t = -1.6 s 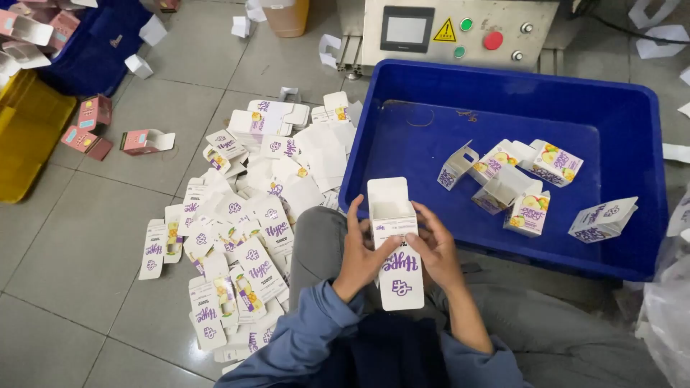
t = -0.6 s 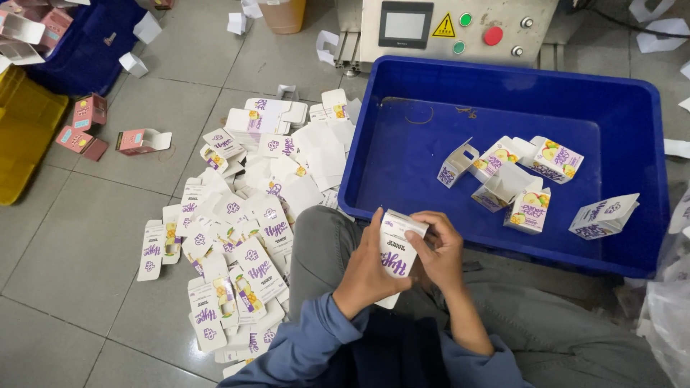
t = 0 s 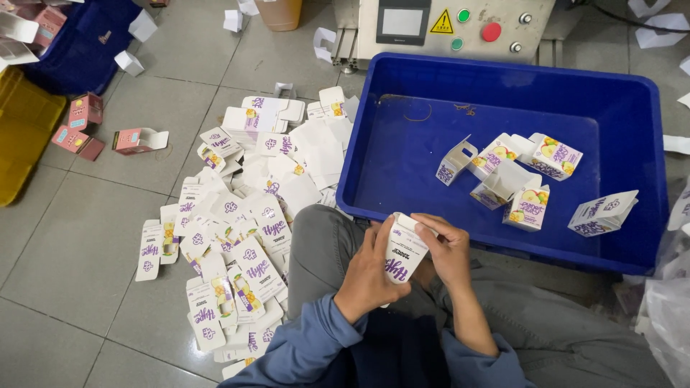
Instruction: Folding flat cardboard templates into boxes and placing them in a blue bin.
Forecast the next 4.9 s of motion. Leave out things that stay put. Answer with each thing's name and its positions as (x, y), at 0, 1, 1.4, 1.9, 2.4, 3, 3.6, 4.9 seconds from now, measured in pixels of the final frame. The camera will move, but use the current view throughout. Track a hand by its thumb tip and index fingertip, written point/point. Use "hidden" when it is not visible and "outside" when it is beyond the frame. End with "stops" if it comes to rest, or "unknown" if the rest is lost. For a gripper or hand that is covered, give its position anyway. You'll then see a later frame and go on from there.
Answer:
white and purple Hype carton: (402, 252) (366, 247) (322, 236) (301, 238) (305, 176) (379, 120) (391, 131) (407, 142)
white cardboard insert: hidden hidden hidden (334, 132) (364, 143) (401, 166) (400, 166) (431, 161)
left hand: (404, 284)/(390, 215) (371, 272)/(348, 212) (335, 251)/(299, 207) (283, 242)/(293, 232) (288, 181)/(317, 176) (363, 119)/(383, 127) (377, 128)/(397, 138) (393, 135)/(415, 145)
right hand: (416, 229)/(413, 220) (375, 233)/(368, 215) (324, 220)/(312, 209) (335, 160)/(323, 141) (375, 153)/(387, 135) (409, 168)/(408, 175) (402, 171)/(409, 164) (432, 165)/(439, 161)

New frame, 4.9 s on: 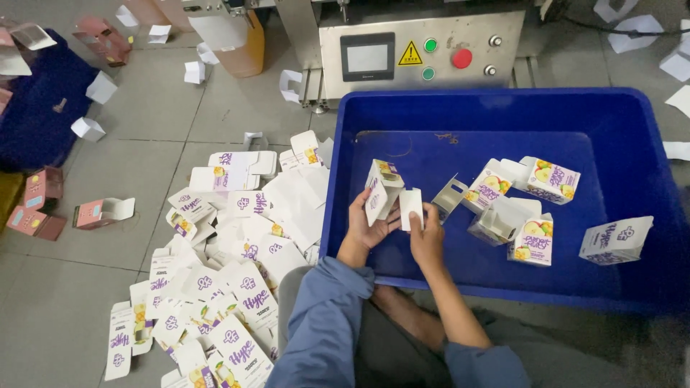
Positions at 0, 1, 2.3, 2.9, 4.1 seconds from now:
white and purple Hype carton: (383, 191) (376, 191) (384, 191) (395, 200) (395, 191)
white cardboard insert: (411, 209) (416, 199) (391, 206) hidden hidden
left hand: (367, 185)/(392, 192) (364, 189)/(380, 193) (363, 189)/(382, 185) (380, 183)/(394, 194) (372, 183)/(389, 191)
right hand: (413, 213)/(419, 207) (410, 225)/(430, 197) (392, 225)/(387, 212) (411, 220)/(410, 219) (392, 208)/(399, 201)

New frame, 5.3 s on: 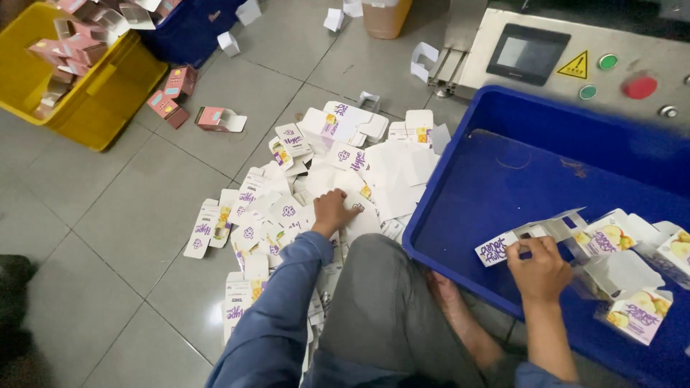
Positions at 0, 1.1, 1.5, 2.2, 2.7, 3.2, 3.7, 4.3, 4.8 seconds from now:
white and purple Hype carton: (359, 213) (440, 219) (487, 218) (502, 225) (474, 216) (480, 228) (489, 219) stops
left hand: (360, 208)/(344, 198) (407, 236)/(393, 178) (466, 205)/(469, 196) (447, 190)/(474, 205) (460, 202)/(461, 180) (470, 211)/(476, 195) (497, 252)/(486, 193) stops
right hand: (522, 243)/(524, 243) (413, 240)/(431, 221) (499, 210)/(530, 193) (487, 236)/(520, 208) (478, 216)/(496, 185) (488, 215)/(499, 215) (488, 220)/(545, 186) (516, 209)/(516, 201) (512, 215)/(500, 200)

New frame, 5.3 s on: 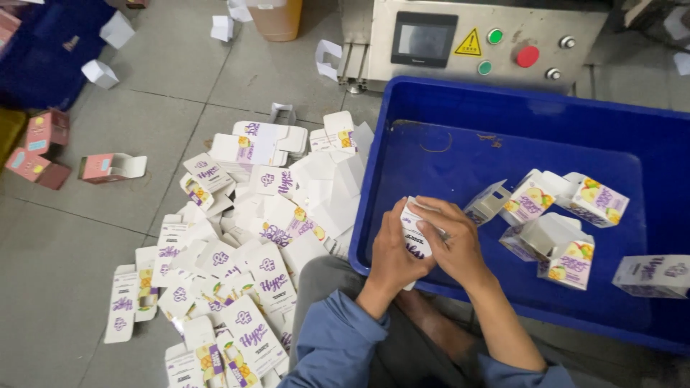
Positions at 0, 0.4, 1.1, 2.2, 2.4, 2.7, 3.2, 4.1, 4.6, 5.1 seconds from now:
white and purple Hype carton: (416, 235) (303, 205) (294, 208) (437, 321) (414, 317) (404, 338) (418, 331) (410, 268) (427, 283) (438, 286)
white cardboard insert: hidden hidden (339, 172) (489, 259) (472, 268) (455, 282) (458, 271) (493, 349) (473, 323) hidden
left hand: (438, 253)/(406, 199) (279, 205)/(297, 189) (276, 207)/(293, 198) (416, 267)/(451, 256) (395, 261)/(442, 282) (396, 287)/(446, 308) (409, 275)/(444, 302) (386, 255)/(413, 263) (396, 263)/(429, 282) (413, 268)/(443, 285)
right hand: (419, 220)/(408, 206) (379, 177)/(378, 148) (345, 174)/(344, 170) (501, 277)/(538, 262) (489, 288)/(486, 269) (475, 283)/(473, 257) (455, 294)/(458, 259) (490, 349)/(502, 344) (477, 364)/(455, 348) (481, 349)/(465, 345)

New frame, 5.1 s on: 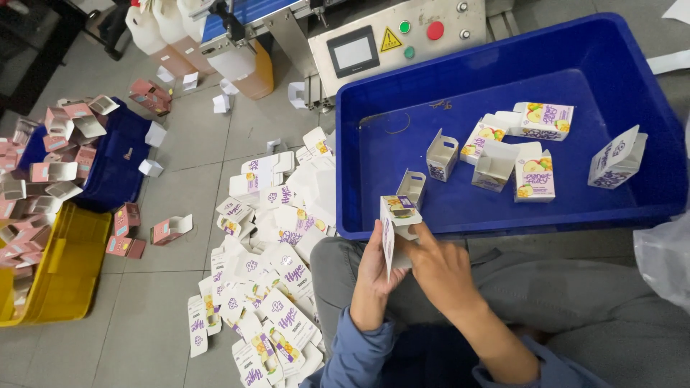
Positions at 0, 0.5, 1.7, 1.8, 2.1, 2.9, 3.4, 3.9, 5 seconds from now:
white and purple Hype carton: (399, 226) (406, 228) (402, 231) (404, 230) (407, 231) (401, 226) (386, 229) (382, 229) (390, 228)
left hand: (376, 219)/(402, 224) (386, 219)/(407, 227) (383, 221)/(407, 220) (381, 223)/(405, 223) (383, 224)/(408, 225) (373, 220)/(395, 224) (361, 223)/(380, 227) (359, 223)/(378, 229) (366, 224)/(388, 223)
right hand: (418, 249)/(409, 252) (421, 243)/(406, 239) (412, 242)/(393, 235) (411, 248)/(395, 239) (418, 241)/(401, 242) (406, 239)/(415, 246) (390, 238)/(392, 249) (379, 230)/(385, 243) (395, 238)/(376, 240)

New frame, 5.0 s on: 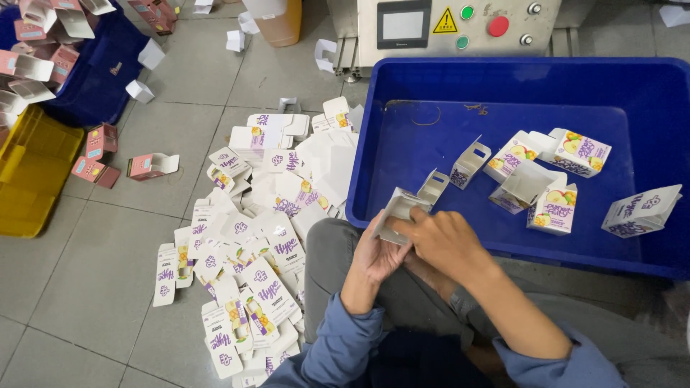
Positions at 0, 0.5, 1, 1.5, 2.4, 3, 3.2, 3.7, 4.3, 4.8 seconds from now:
white and purple Hype carton: (401, 217) (397, 218) (398, 216) (396, 215) (474, 183) (475, 190) (480, 199) stops
white and purple fruit-print carton: (298, 188) (298, 188) (298, 188) (298, 188) (298, 188) (298, 188) (298, 188) (296, 183) (292, 175) (362, 179)
left hand: (380, 208)/(403, 211) (378, 210)/(401, 215) (371, 207)/(392, 211) (369, 204)/(394, 212) (361, 209)/(364, 198) (366, 234)/(362, 244) (325, 210)/(327, 211) (304, 196)/(272, 172) (262, 173)/(260, 167) (317, 167)/(316, 155)
right hand: (416, 232)/(394, 229) (407, 235)/(395, 238) (416, 230)/(421, 239) (413, 236)/(396, 223) (465, 211)/(498, 171) (481, 208)/(500, 191) (488, 205)/(489, 219) (486, 208)/(488, 221) (482, 209)/(486, 229) (396, 243)/(444, 185)

